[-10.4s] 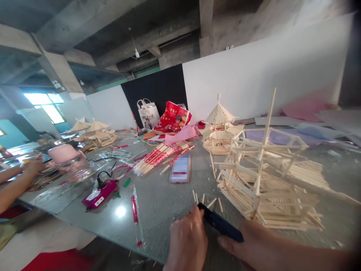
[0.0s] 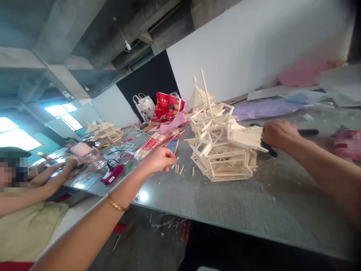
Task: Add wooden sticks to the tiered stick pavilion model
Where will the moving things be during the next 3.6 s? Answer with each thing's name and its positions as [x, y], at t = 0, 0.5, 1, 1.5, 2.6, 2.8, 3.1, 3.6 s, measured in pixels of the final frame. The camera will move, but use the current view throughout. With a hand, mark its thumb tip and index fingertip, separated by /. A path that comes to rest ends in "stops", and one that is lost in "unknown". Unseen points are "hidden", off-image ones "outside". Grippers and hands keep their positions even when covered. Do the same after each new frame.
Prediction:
left hand: [177, 161]/[175, 164] [184, 165]/[179, 169] [184, 166]/[180, 169] [185, 167]/[181, 170] stops

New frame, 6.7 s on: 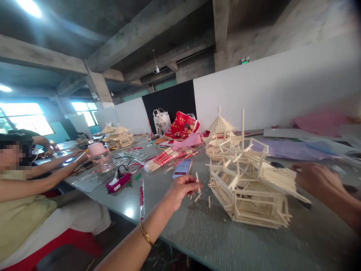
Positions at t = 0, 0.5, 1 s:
right hand: [291, 169]/[293, 167] [298, 173]/[292, 171] [297, 172]/[292, 169]

